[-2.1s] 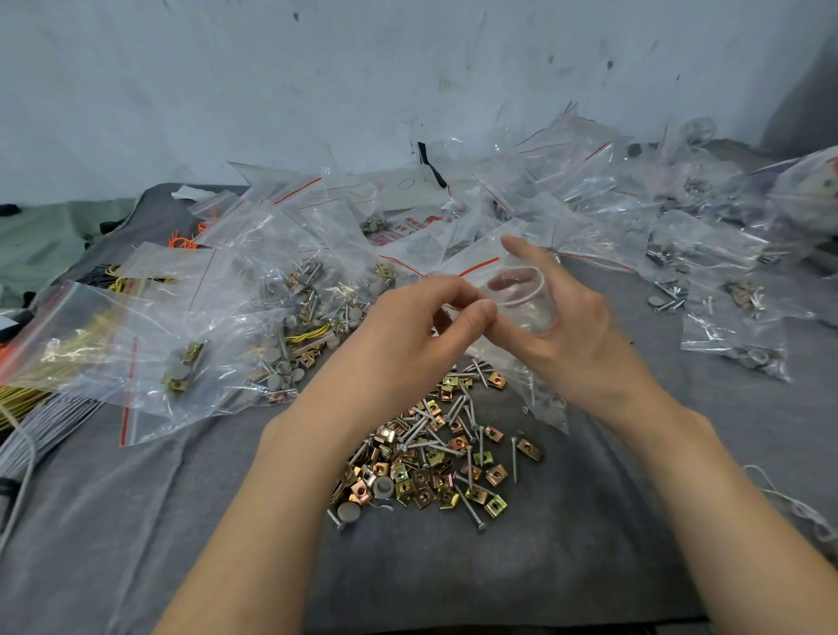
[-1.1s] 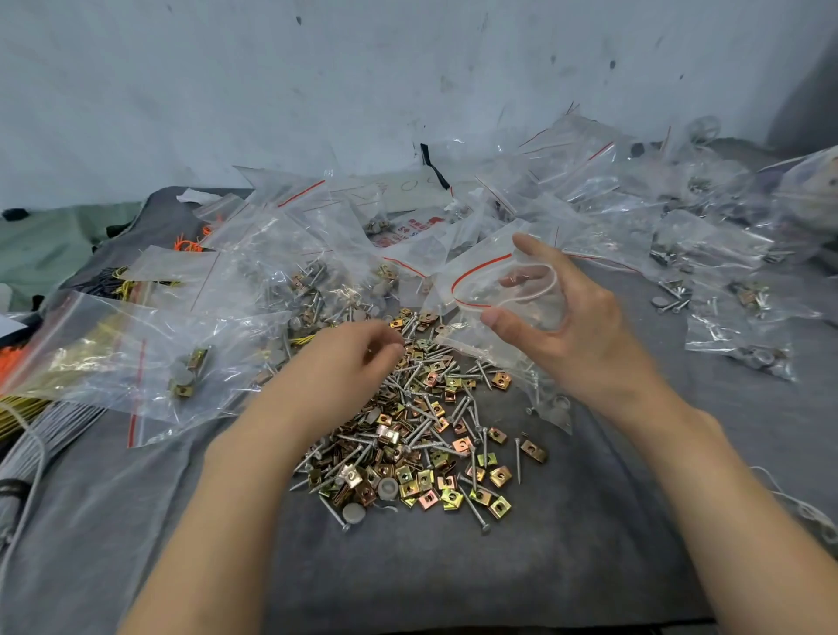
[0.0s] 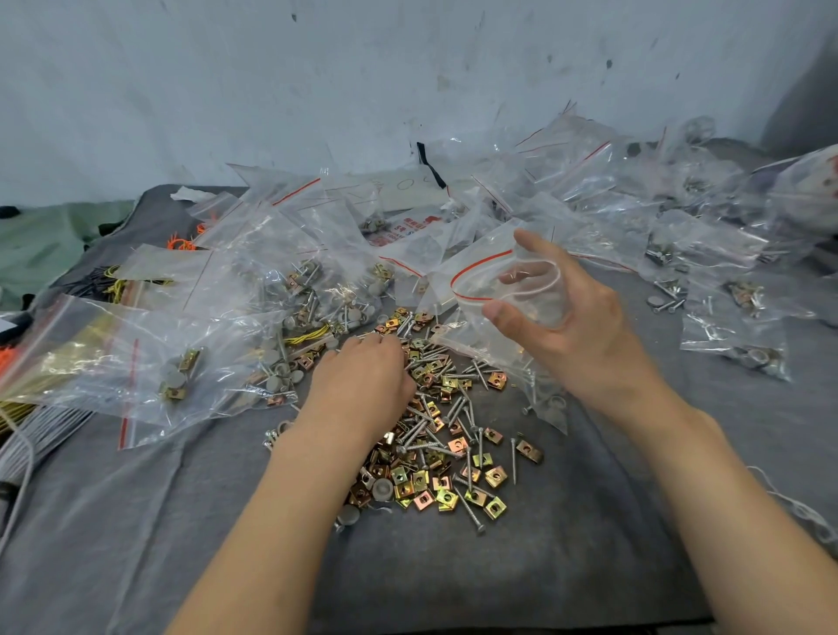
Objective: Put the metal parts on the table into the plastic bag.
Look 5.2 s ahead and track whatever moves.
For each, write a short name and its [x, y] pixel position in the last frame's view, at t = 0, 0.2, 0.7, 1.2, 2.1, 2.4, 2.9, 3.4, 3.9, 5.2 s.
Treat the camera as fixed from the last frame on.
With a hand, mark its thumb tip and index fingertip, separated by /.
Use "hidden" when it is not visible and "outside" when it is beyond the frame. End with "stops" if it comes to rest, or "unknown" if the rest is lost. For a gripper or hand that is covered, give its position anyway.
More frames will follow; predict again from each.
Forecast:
left hand: [402, 363]/[396, 354] [400, 356]/[397, 355] [395, 305]/[405, 303] [437, 291]/[458, 288] [457, 311]/[479, 307] [404, 306]/[415, 289] [380, 355]/[385, 350] [367, 346]/[378, 340] [392, 343]/[401, 337] [418, 293]/[420, 296]
right hand: [490, 303]/[517, 229] [497, 297]/[519, 226] [479, 306]/[509, 225] [471, 313]/[500, 230] [465, 332]/[489, 234] [473, 321]/[500, 229] [472, 322]/[493, 231] [472, 318]/[495, 231] [478, 314]/[500, 228] [493, 305]/[516, 219]

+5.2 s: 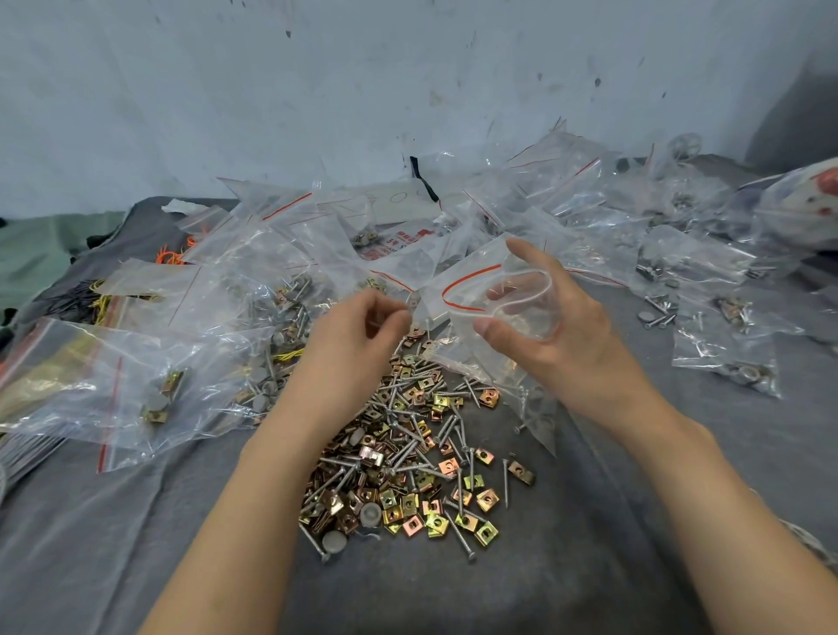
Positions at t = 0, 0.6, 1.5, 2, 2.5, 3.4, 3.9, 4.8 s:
left hand: [408, 311]/[410, 314] [455, 280]/[474, 270] [414, 356]/[423, 354] [421, 392]/[426, 378] [420, 357]/[414, 357] [434, 353]/[423, 363] [432, 386]/[437, 378] [443, 388]/[441, 371]
right hand: [483, 325]/[506, 237] [464, 333]/[488, 246] [473, 326]/[495, 240] [474, 325]/[499, 238] [478, 323]/[502, 241] [478, 319]/[505, 239] [479, 317]/[505, 238] [484, 314]/[509, 237]

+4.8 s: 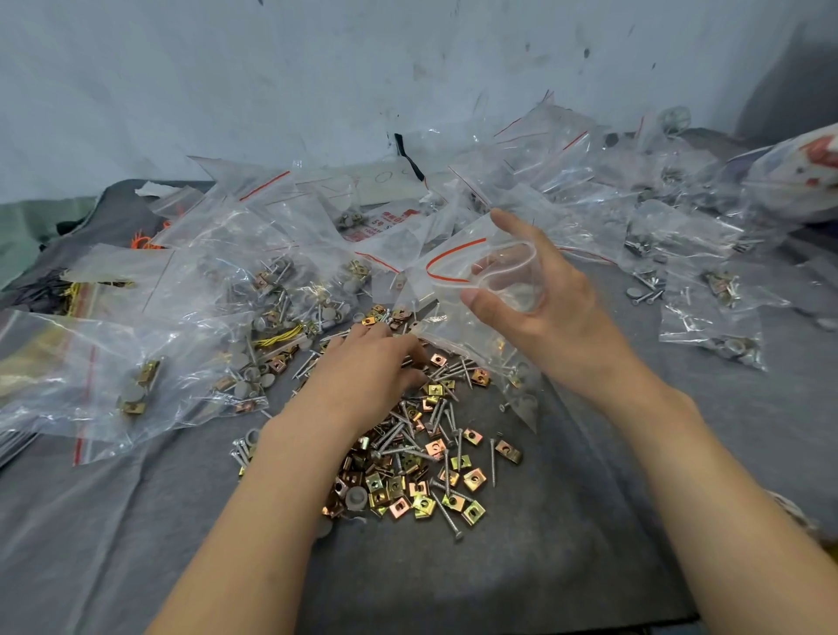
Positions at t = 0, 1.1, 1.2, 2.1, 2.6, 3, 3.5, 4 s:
left hand: [429, 370]/[428, 352] [438, 359]/[432, 349] [437, 363]/[427, 354] [432, 365]/[434, 357] [438, 395]/[449, 389] [451, 443]/[460, 414] [480, 422]/[508, 389] [490, 425]/[480, 410]

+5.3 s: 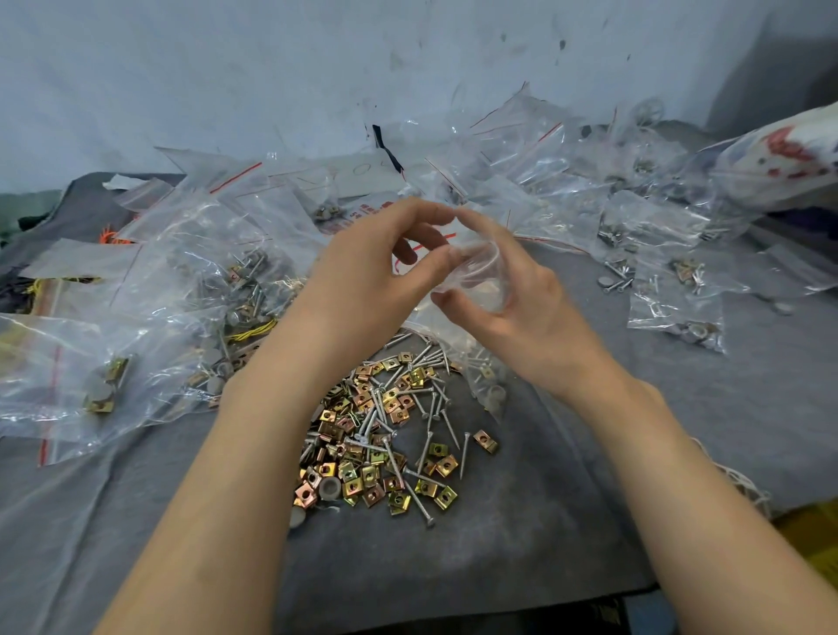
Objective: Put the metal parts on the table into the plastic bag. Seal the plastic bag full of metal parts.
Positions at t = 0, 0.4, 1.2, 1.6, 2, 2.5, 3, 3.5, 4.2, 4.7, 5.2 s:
clear zip bag with red strip: [465, 296] [472, 291] [475, 288] [463, 292] [458, 292] [457, 294] [449, 297] [454, 303] [460, 294] [446, 315] [450, 299]
brass square clip nut: hidden hidden hidden [396, 315] [395, 302] [394, 297] [404, 224] hidden hidden hidden hidden
left hand: [459, 247]/[459, 218] [430, 276]/[416, 326] [444, 382]/[441, 379] [396, 320]/[400, 312] [393, 308]/[401, 298] [392, 302]/[402, 290] [393, 218]/[410, 208] [433, 254]/[467, 251] [442, 268]/[447, 243] [406, 243]/[417, 248] [388, 245]/[392, 219]
right hand: [438, 292]/[457, 212] [453, 282]/[476, 204] [458, 280]/[481, 202] [446, 284]/[469, 206] [442, 287]/[464, 207] [439, 289]/[459, 208] [428, 297]/[446, 217] [425, 302]/[437, 218] [440, 275]/[468, 201] [478, 240]/[468, 226] [504, 221]/[490, 225]

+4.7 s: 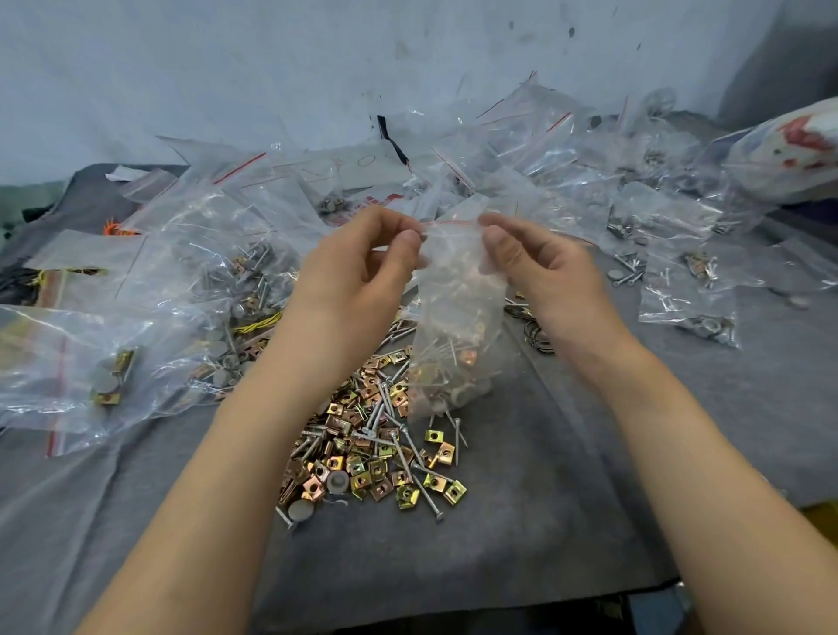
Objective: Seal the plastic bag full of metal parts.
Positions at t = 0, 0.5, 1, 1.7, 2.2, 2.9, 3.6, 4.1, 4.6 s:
clear zip bag with red strip: [456, 308] [460, 292] [447, 291] [460, 298] [460, 304] [461, 309] [465, 316] [460, 308] [454, 305]
left hand: [415, 234]/[427, 239] [397, 236]/[402, 209] [368, 214]/[383, 229] [394, 238]/[409, 252] [411, 238]/[421, 253] [442, 241]/[446, 256] [460, 247]/[463, 251] [447, 240]/[453, 249] [440, 237]/[446, 248]
right hand: [489, 231]/[478, 217] [517, 211]/[502, 215] [519, 214]/[504, 227] [515, 212]/[508, 231] [492, 232]/[476, 246] [478, 233]/[467, 247] [471, 243]/[461, 249] [470, 239]/[464, 244] [472, 236]/[465, 248]

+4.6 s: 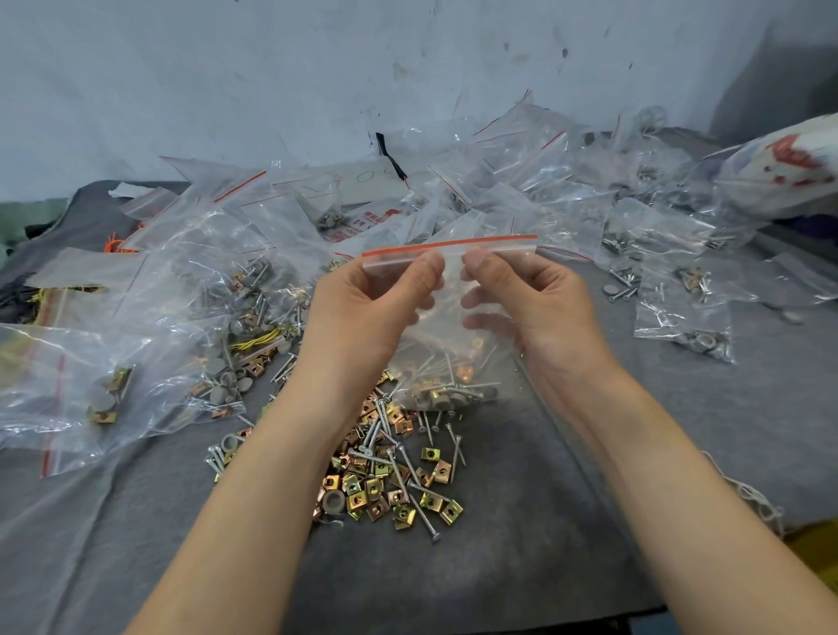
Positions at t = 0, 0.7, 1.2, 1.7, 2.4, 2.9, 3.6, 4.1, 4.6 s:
clear zip bag with red strip: [449, 323] [441, 319] [442, 317] [443, 318] [498, 318] [540, 311] [481, 301] [162, 202] outside
left hand: [435, 258]/[441, 268] [424, 252]/[429, 269] [419, 251]/[426, 266] [427, 242]/[406, 202] [505, 226]/[490, 247] [543, 241]/[528, 261] [466, 227]/[431, 259] [24, 108]/[68, 131] [25, 188]/[10, 160]
right hand: [467, 256]/[460, 267] [482, 246]/[478, 258] [496, 238]/[489, 249] [487, 242]/[485, 250] [499, 212]/[502, 244] [581, 180]/[583, 207] [550, 187]/[547, 204] [499, 236]/[498, 216] [423, 338]/[431, 320]

